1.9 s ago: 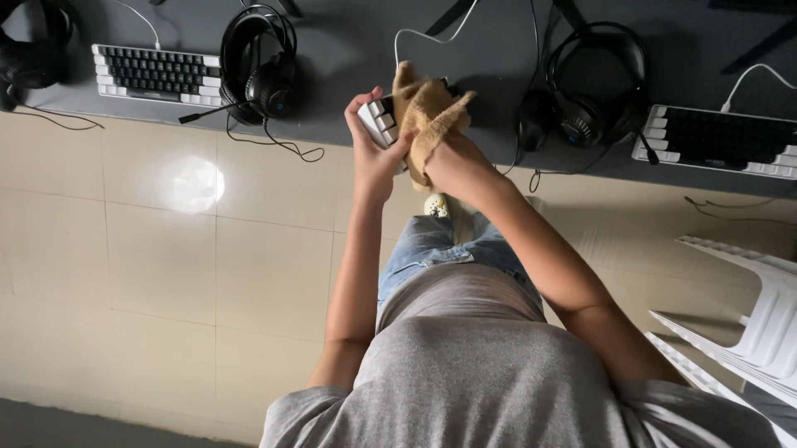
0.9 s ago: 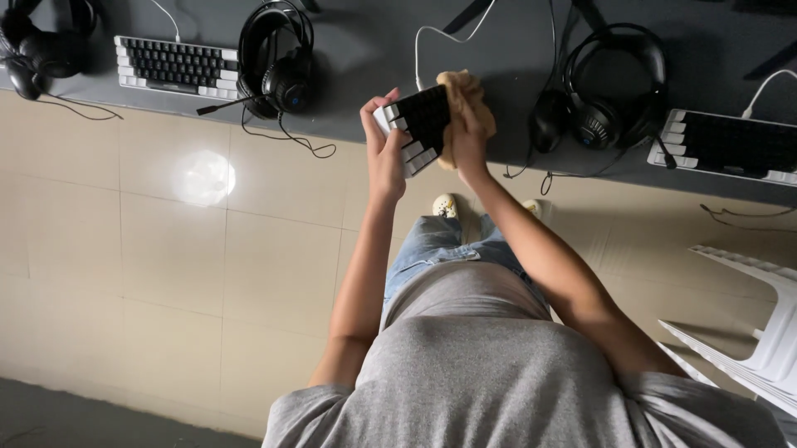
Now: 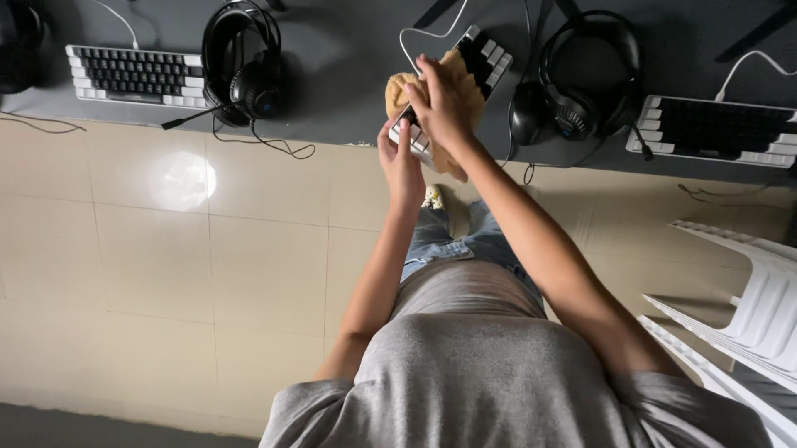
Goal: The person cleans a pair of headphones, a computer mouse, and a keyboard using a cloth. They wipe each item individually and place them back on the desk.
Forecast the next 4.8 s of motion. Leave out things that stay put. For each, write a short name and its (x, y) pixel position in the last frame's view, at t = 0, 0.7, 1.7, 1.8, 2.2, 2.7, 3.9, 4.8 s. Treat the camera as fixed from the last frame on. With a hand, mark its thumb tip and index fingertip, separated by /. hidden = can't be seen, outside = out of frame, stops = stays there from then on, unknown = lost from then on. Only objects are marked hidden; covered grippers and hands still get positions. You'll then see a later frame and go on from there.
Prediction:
black and white keyboard: (451, 97) (462, 113) (461, 118) (460, 117) (457, 117) (454, 116) (447, 131) (444, 122)
tan cleaning cloth: (438, 102) (437, 117) (461, 117) (456, 114) (464, 112) (522, 102) (445, 127) (518, 45)
left hand: (401, 126)/(400, 118) (394, 131)/(415, 119) (384, 132)/(408, 124) (384, 133)/(409, 125) (383, 132)/(406, 123) (379, 129)/(402, 122) (367, 137)/(396, 131) (362, 135)/(390, 127)
right hand: (409, 89)/(416, 62) (448, 150)/(435, 126) (494, 113)/(501, 86) (472, 116)/(478, 103) (489, 93)/(480, 93) (546, 94)/(538, 72) (416, 160)/(405, 130) (509, 72)/(499, 48)

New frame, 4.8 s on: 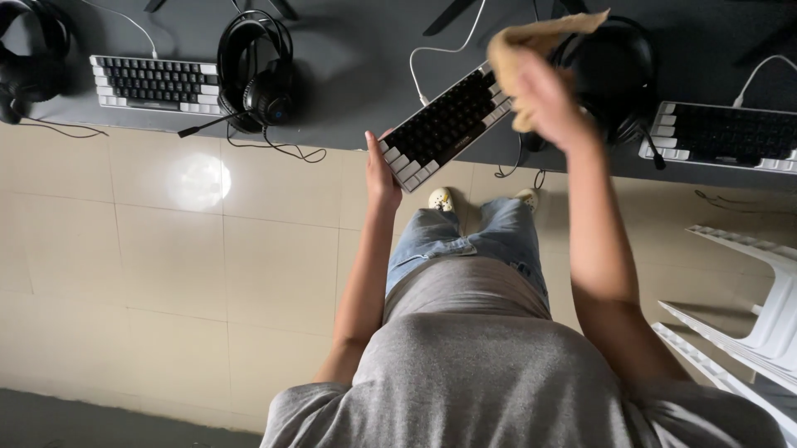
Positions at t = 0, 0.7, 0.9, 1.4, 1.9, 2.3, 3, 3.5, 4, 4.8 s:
black and white keyboard: (448, 126) (449, 118) (442, 119) (454, 114) (443, 122) (425, 120) (447, 63) (457, 79) (504, 73) (502, 108)
tan cleaning cloth: (523, 52) (481, 67) (484, 69) (485, 64) (484, 80) (485, 71) (470, 111) (526, 53) (525, 72) (472, 97)
left hand: (366, 136)/(395, 130) (392, 136)/(398, 135) (386, 130)/(396, 131) (394, 126)/(399, 126) (390, 125)/(394, 123) (358, 139)/(363, 135) (380, 140)/(396, 130) (383, 151)/(404, 139) (448, 73)/(446, 46) (460, 77)/(464, 58)
right hand: (512, 79)/(504, 55) (475, 58)/(484, 38) (458, 87)/(478, 55) (480, 57)/(487, 38) (450, 82)/(446, 80) (483, 30)/(474, 37) (460, 105)/(459, 93) (516, 41)/(519, 22) (482, 92)/(518, 71) (485, 76)/(482, 57)

